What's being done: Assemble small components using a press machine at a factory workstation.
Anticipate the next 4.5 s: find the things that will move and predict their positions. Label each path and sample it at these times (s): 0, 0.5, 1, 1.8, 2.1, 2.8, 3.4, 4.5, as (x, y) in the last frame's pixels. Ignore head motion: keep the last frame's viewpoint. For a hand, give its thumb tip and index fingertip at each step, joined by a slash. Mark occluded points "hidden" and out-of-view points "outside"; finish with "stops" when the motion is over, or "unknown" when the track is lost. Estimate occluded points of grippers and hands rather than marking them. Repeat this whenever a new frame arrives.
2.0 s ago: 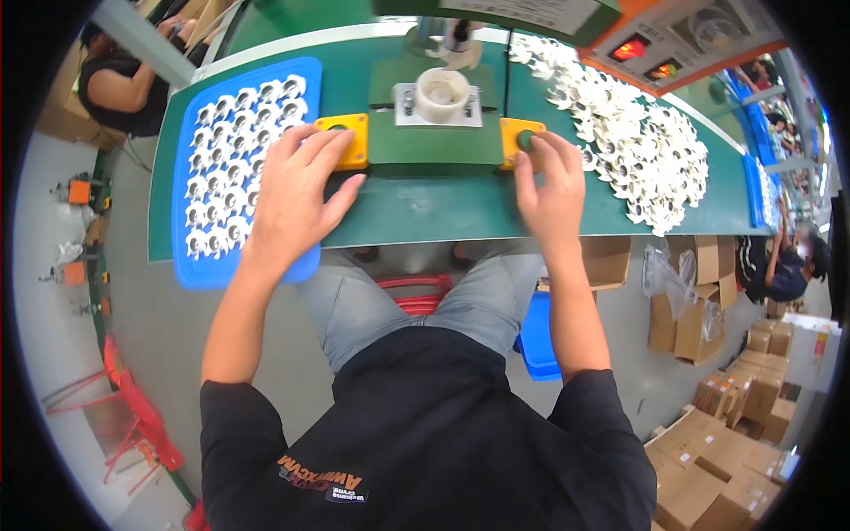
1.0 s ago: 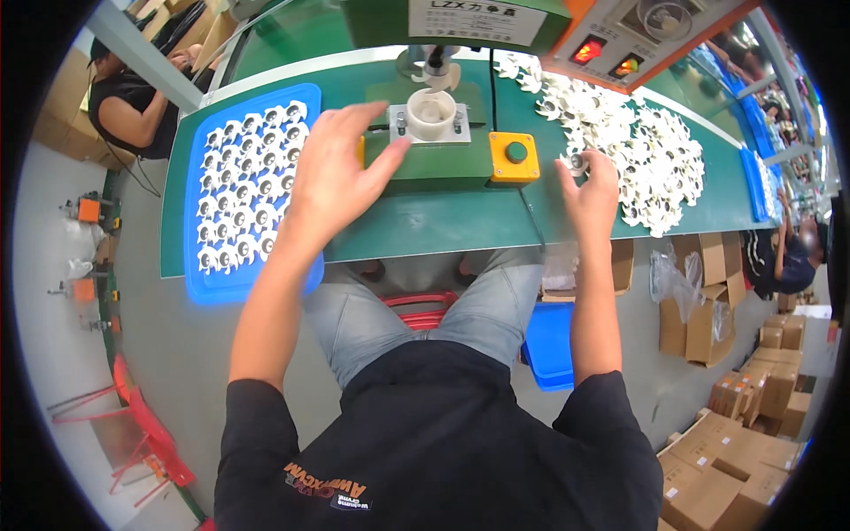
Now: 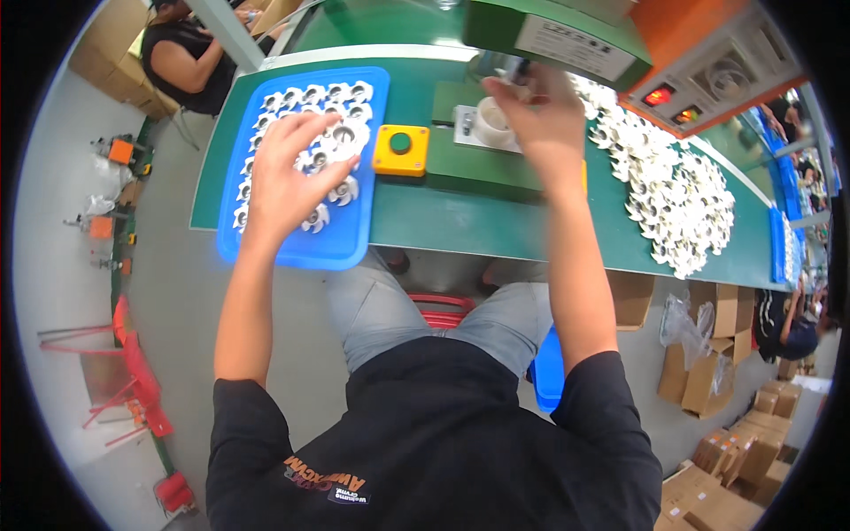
white plastic impeller: (345, 137) (313, 216) stops
left hand: (343, 160)/(333, 120) (336, 236)/(328, 183) (297, 192)/(281, 151) (306, 182)/(291, 145) (305, 180)/(290, 143) (343, 115)/(337, 89) (268, 232)/(254, 238) (382, 189)/(395, 156)
right hand: (488, 86)/(517, 77) (549, 121)/(566, 108) (386, 236)/(387, 207) (303, 206)/(315, 161) (305, 206)/(315, 159) (330, 295)/(332, 254) (317, 300)/(312, 256) (540, 196)/(562, 169)

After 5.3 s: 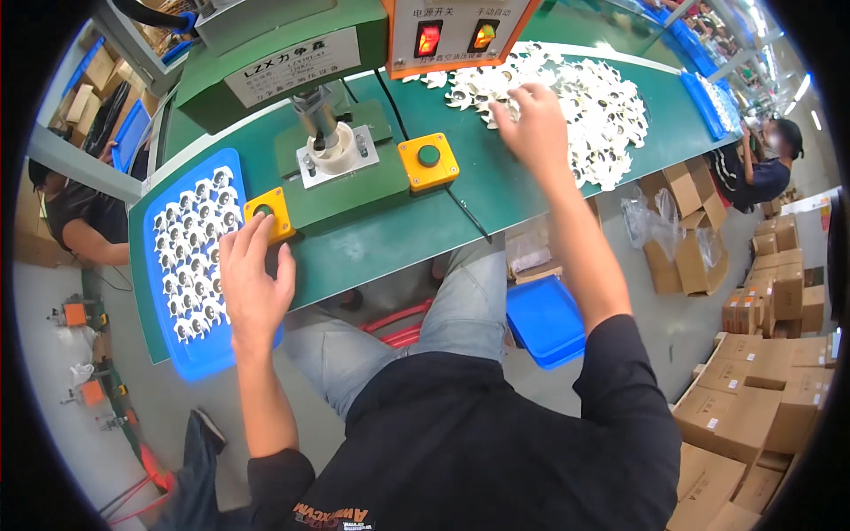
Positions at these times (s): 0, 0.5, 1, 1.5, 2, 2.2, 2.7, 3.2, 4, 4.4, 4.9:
white plastic impeller: (328, 145) (328, 145) (311, 112) (167, 300) (194, 351) (197, 347) (191, 352) stops
white plastic impeller: hidden (509, 108) (471, 82) (310, 123) (307, 125) (307, 125) (307, 125) (307, 125) (307, 125) (307, 141) (194, 347)
white plastic impeller: hidden hidden hidden hidden hidden hidden hidden hidden hidden (342, 107) (300, 128)
left hand: (278, 250)/(267, 217) (289, 229)/(274, 205) (341, 114)/(312, 93) (180, 296)/(158, 293) (202, 352)/(181, 352) (203, 356)/(185, 355) (237, 293)/(224, 273) (273, 252)/(260, 210) (312, 172)/(280, 132) (330, 148)/(305, 129) (208, 352)/(188, 339)
right hand: (496, 106)/(509, 95) (511, 105)/(520, 104) (495, 78)/(493, 77) (350, 93)/(342, 96) (387, 90)/(373, 95) (416, 104)/(405, 108) (433, 175)/(435, 153) (441, 158)/(443, 154) (510, 73)/(512, 68) (385, 87)/(381, 92) (375, 81)/(358, 87)

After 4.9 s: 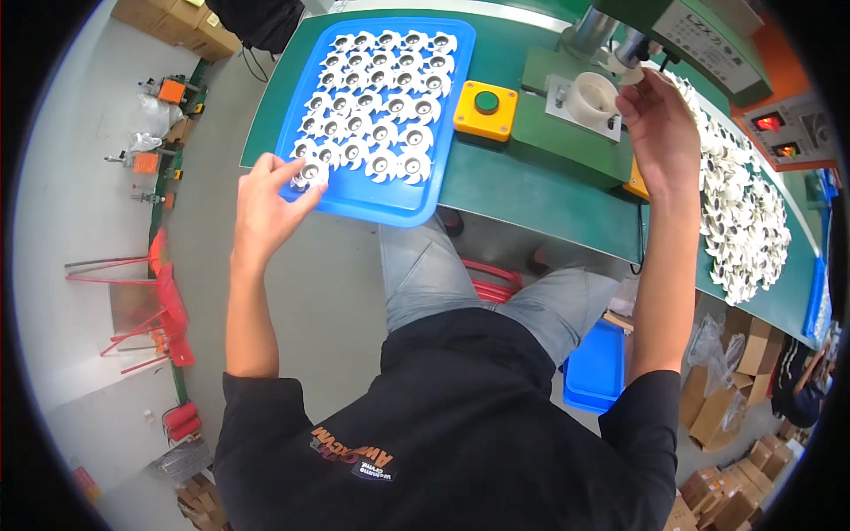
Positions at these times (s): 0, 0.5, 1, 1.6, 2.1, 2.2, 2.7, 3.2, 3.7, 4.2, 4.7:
white plastic impeller: (627, 73) (635, 76) (635, 76) (635, 76) (635, 76) (635, 76) (532, 70) (310, 165) (349, 190) (349, 184) (350, 178)
white plastic impeller: hidden hidden hidden hidden hidden (723, 146) (646, 89) (635, 69) (628, 81) stops
left hand: (317, 187)/(302, 162) (323, 192)/(313, 166) (465, 147)/(485, 110) (471, 142)/(490, 110) (558, 113)/(565, 72) (598, 98)/(597, 48) (526, 90)/(511, 46) (308, 177)/(294, 143) (358, 204)/(348, 179) (396, 168)/(403, 141) (469, 140)/(498, 105)
right hand: (656, 79)/(637, 71) (683, 143)/(671, 136) (632, 187)/(650, 174) (705, 144)/(711, 137) (719, 150)/(724, 139) (708, 156)/(713, 149) (635, 117)/(629, 95) (638, 109)/(631, 84) (651, 129)/(651, 118) (636, 184)/(641, 173) (631, 190)/(648, 168)

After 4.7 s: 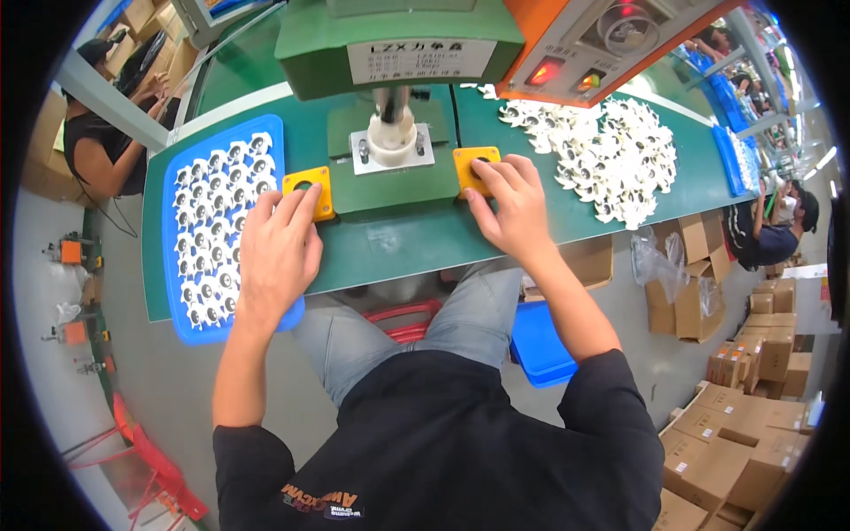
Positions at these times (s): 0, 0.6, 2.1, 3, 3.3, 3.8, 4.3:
white plastic impeller: (390, 131) (390, 131) (249, 235) (258, 304) (257, 305) (256, 304) hidden
white plastic impeller: hidden (516, 114) (394, 103) stops
left hand: (305, 229)/(314, 187) (314, 220)/(309, 187) (254, 253)/(233, 235) (262, 316)/(243, 300) (263, 309)/(246, 292) (255, 305)/(249, 283) (309, 230)/(310, 187)
right hand: (472, 192)/(477, 165) (505, 120)/(525, 114) (387, 120)/(400, 98) (439, 114)/(431, 88) (477, 138)/(471, 115) (500, 180)/(506, 155) (473, 200)/(481, 164)

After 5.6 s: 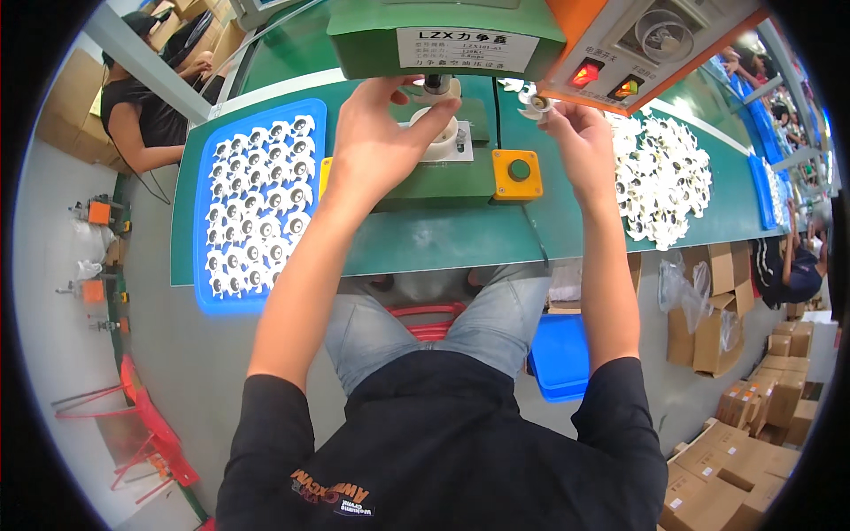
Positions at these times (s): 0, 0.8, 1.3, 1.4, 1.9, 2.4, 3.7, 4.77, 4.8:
white plastic impeller: (436, 92) (294, 258) (300, 274) (301, 279) (298, 281) (301, 277) stops
white plastic impeller: (537, 102) (443, 96) stops
left hand: (453, 109)/(422, 75) (293, 281)/(286, 250) (297, 289)/(300, 262) (300, 292)/(303, 264) (301, 294)/(302, 268) (294, 288)/(289, 269) (285, 289)/(288, 267) (402, 350)/(399, 349) (401, 343)/(397, 343)
right hand: (547, 112)/(545, 114) (482, 94)/(468, 95) (511, 123)/(498, 127) (494, 140)/(485, 144) (337, 284)/(319, 265) (330, 276)/(301, 250) (318, 322)/(320, 298) (450, 323)/(449, 317) (457, 319)/(457, 314)

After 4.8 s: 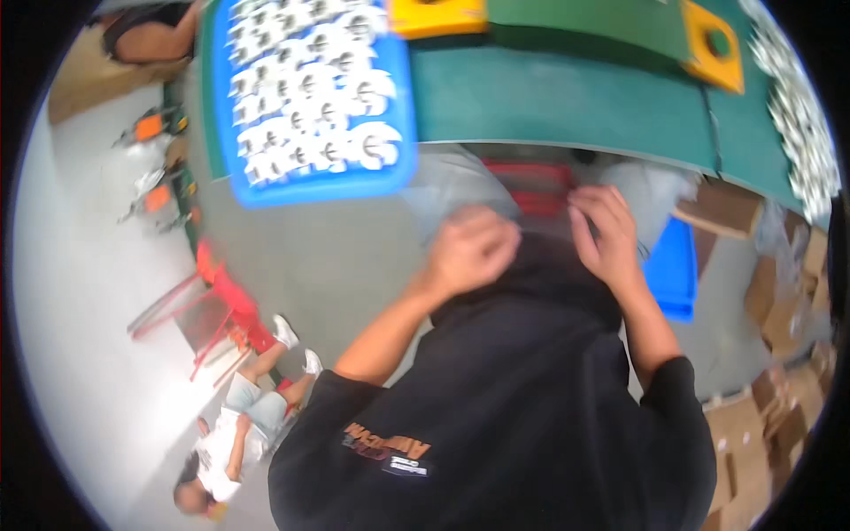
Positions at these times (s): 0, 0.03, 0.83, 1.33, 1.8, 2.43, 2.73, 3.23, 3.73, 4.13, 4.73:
newspaper sheet: hidden hidden (671, 175) (687, 190) (708, 214) (574, 214) (445, 227) (304, 66) (316, 57) (300, 59) (298, 67)
left hand: (505, 239)/(502, 237) (503, 226)/(499, 225) (436, 192)/(434, 191) (446, 197)/(436, 195) (572, 224)/(573, 203) (463, 258)/(471, 230) (312, 275)/(297, 247) (188, 7)/outside (219, 2)/outside (220, 54)/(217, 59) (234, 32)/(223, 28)
right hand: (571, 210)/(571, 203) (580, 207)/(580, 200) (658, 145)/(656, 144) (667, 137)/(665, 136) (714, 237)/(716, 222) (605, 245)/(631, 198) (594, 190)/(657, 137) (609, 193)/(634, 158) (535, 201)/(536, 170) (439, 111)/(447, 108) (405, 165)/(422, 171)

